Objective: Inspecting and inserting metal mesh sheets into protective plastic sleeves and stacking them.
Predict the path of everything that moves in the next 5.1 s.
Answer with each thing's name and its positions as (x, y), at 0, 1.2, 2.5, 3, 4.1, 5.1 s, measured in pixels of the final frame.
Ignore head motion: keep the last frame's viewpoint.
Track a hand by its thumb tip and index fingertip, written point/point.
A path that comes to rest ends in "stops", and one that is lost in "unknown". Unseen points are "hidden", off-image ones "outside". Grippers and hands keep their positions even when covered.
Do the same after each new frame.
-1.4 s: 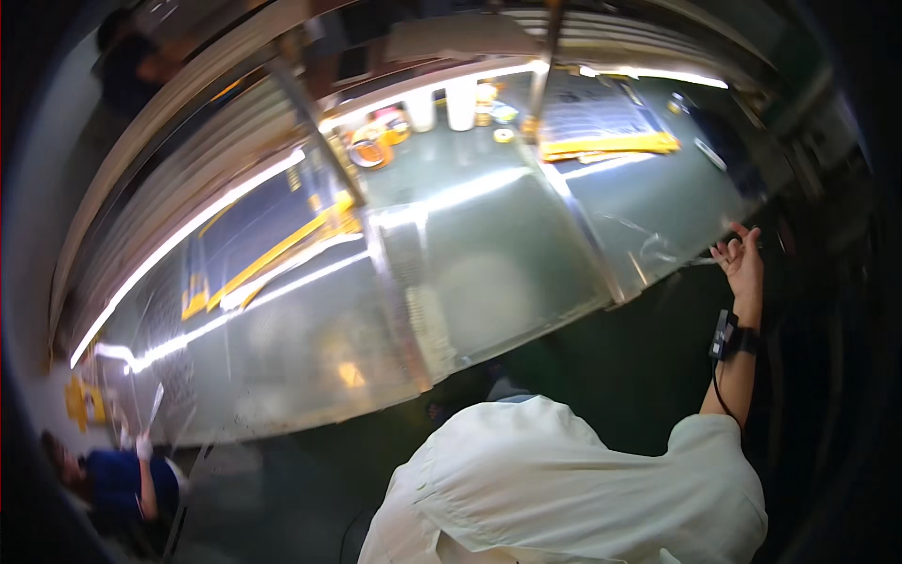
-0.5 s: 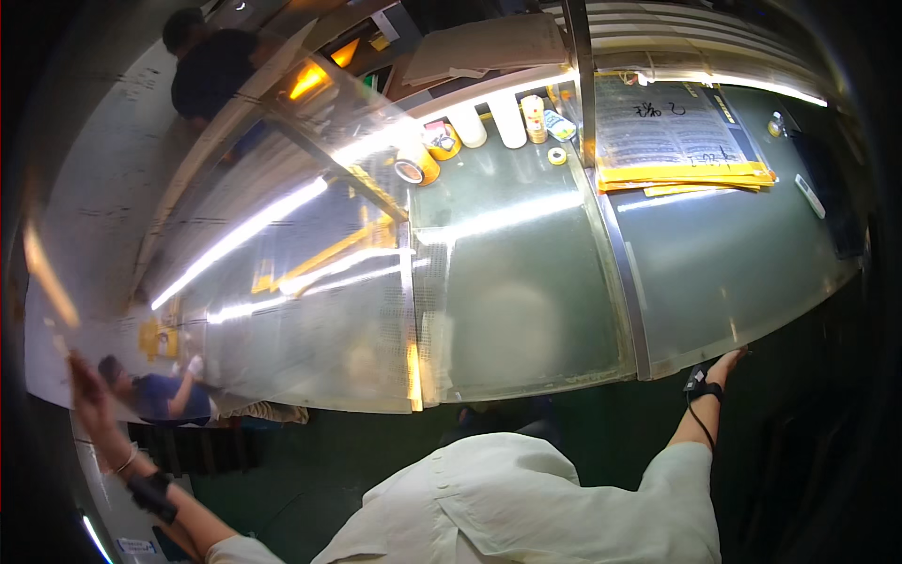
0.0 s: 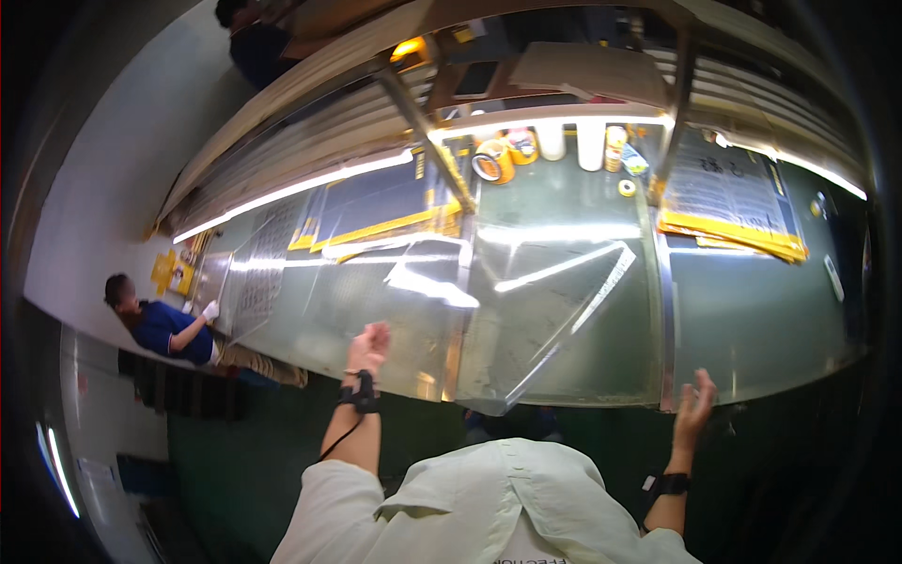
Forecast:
clear patterned film sheet: (486, 303) (376, 325) (352, 312) stops
clear patterned film sheet: hidden hidden (192, 419) (250, 456) (270, 479) (287, 474)
left hand: (367, 324)/(376, 325) (392, 385)/(359, 368) (151, 439)/(146, 432) (222, 515)/(221, 512) (240, 477)/(230, 457) (242, 424)/(247, 426)
right hand: (689, 386)/(700, 371) (417, 160)/(414, 166) (385, 290)/(377, 262) (273, 368)/(272, 374) (235, 416)/(233, 415) (235, 417)/(235, 416)

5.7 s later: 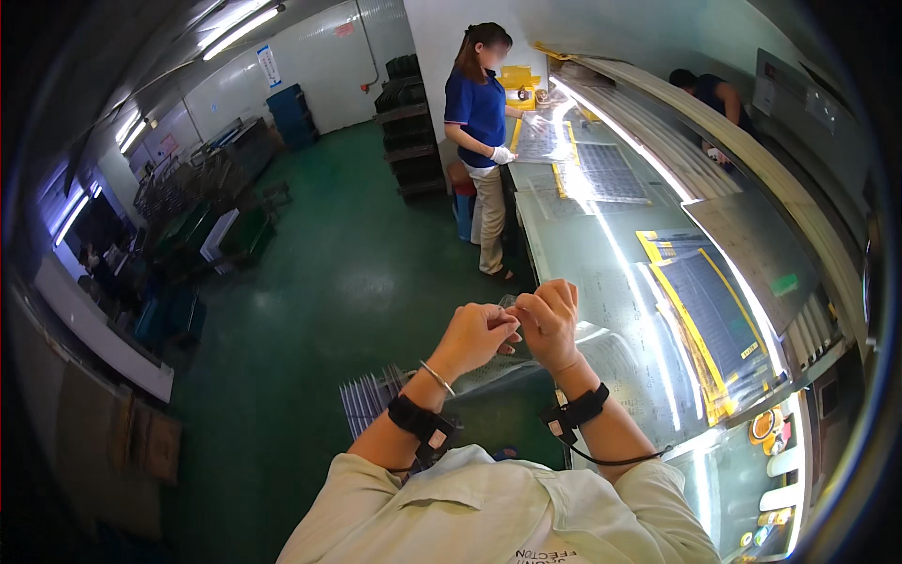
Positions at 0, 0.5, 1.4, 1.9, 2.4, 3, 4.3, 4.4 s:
clear patterned film sheet: (521, 381) (496, 364) (510, 318) (582, 258) (648, 195) (531, 283) (497, 408) (496, 408)
clear tape strip: (510, 305) (551, 309) outside hidden hidden hidden hidden hidden
left hand: (516, 326)/(518, 326) (501, 324)/(505, 328) (415, 120)/(423, 120) unknown
right hand: (517, 312)/(524, 305) (592, 271)/(589, 280) unknown

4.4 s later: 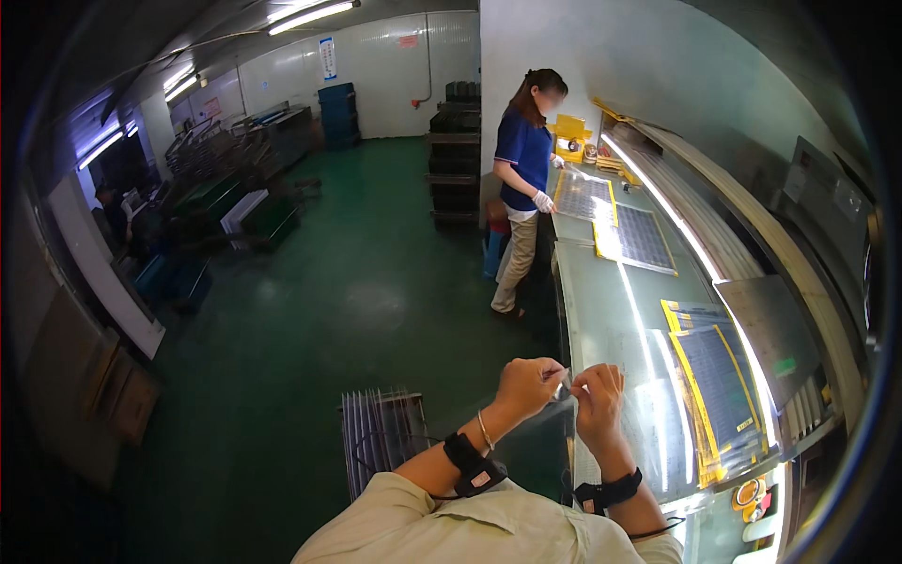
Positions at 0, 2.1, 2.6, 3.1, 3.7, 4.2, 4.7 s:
clear patterned film sheet: (528, 444) hidden (669, 288) (610, 425) (615, 451) (605, 412) (605, 412)
pale copper-edged panel: (771, 336) (771, 336) (771, 336) (771, 336) (768, 331) (750, 344) (751, 341)
clear patterned film sheet: hidden hidden hidden (756, 341) (766, 345) (746, 361) (750, 355)

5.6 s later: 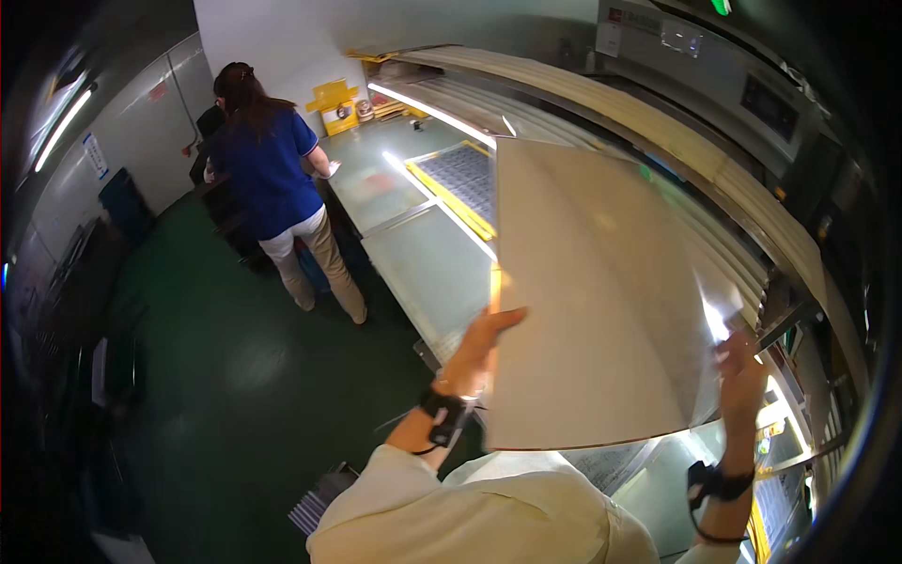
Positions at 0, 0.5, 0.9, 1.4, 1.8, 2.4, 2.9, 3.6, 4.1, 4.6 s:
pale copper-edged panel: (599, 296) (315, 454) outside outside (304, 555) outside outside outside outside outside
clear patterned film sheet: (641, 275) (547, 330) (547, 376) (565, 421) stops
left hand: (523, 327)/(537, 309) (268, 545)/(253, 519) outside outside outside outside outside outside outside outside
right hand: (731, 346)/(725, 332) (647, 342)/(640, 342) (651, 379)/(648, 380) (602, 444)/(583, 438) (491, 546)/(468, 514) outside outside outside outside outside

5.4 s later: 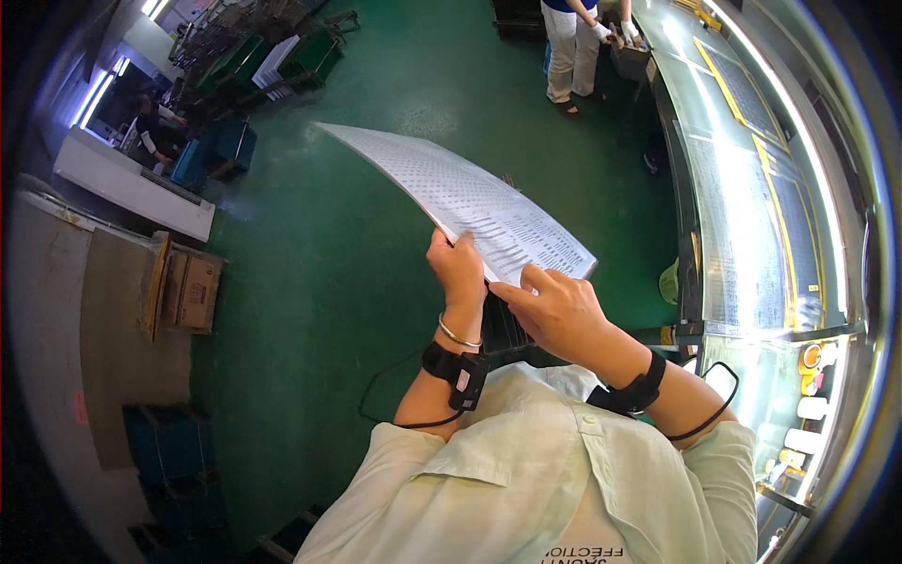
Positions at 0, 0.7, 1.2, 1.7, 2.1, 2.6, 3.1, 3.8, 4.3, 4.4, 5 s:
pale copper-edged panel: (472, 204) (438, 253) (367, 287) (410, 238) (437, 211) (393, 262) (408, 276) (417, 270) (436, 301) (436, 301) (429, 307)
clear patterned film sheet: (472, 204) (590, 175) (737, 209) (719, 260) (736, 255) (719, 197) hidden hidden hidden hidden hidden
metal rack of panels: (500, 310) (500, 310) (500, 310) (500, 310) (500, 310) (500, 310) (500, 310) (500, 310) (500, 310) (500, 310) (441, 259)
left hand: (466, 232)/(463, 218) (380, 305)/(383, 287) (314, 341)/(301, 319) (338, 293)/(325, 277) (384, 266)/(372, 247) (407, 321)/(396, 306) (431, 342)/(421, 323) (430, 343)/(422, 324) (416, 326)/(415, 336) (421, 323)/(424, 331) (425, 317)/(434, 322)
right hand: (523, 314)/(501, 279) (724, 171)/(721, 183) (825, 319)/(818, 328) (786, 373)/(783, 373) (796, 358)/(799, 353) (697, 283)/(693, 277) (621, 324)/(617, 321) (612, 296)/(609, 296) (569, 288)/(569, 291) (557, 293)/(558, 296) (553, 304)/(551, 306)

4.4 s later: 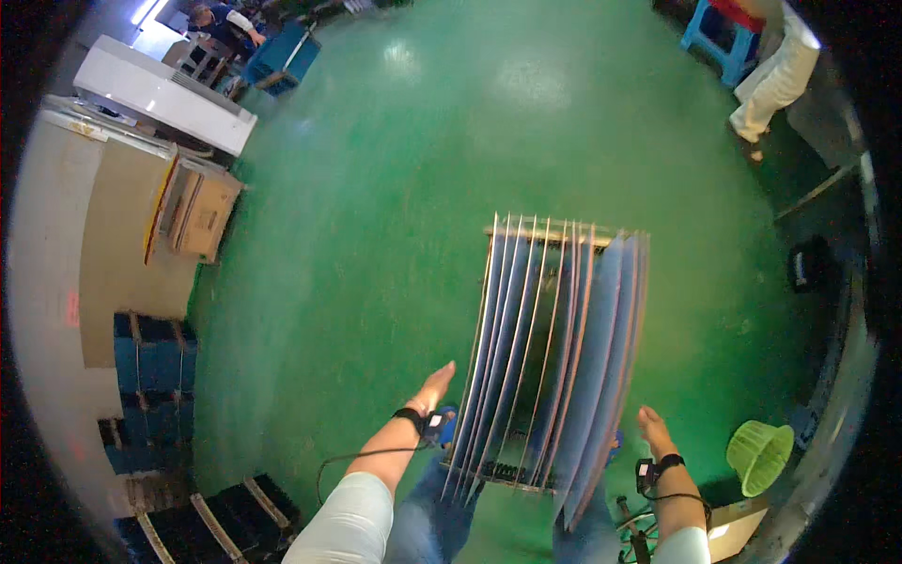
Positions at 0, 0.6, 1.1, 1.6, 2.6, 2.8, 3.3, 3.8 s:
pale copper-edged panel: (482, 345) (465, 367) (225, 338) (150, 121) outside outside outside outside
metal rack of panels: (552, 360) (555, 384) (350, 342) (233, 29) outside outside outside outside
left hand: (451, 364)/(453, 368) (458, 365)/(466, 377) (244, 349)/(258, 352) (159, 116)/(169, 109) outside outside outside outside
right hand: (639, 409)/(637, 407) (628, 434)/(623, 426) (544, 429)/(555, 391) outside outside outside outside outside

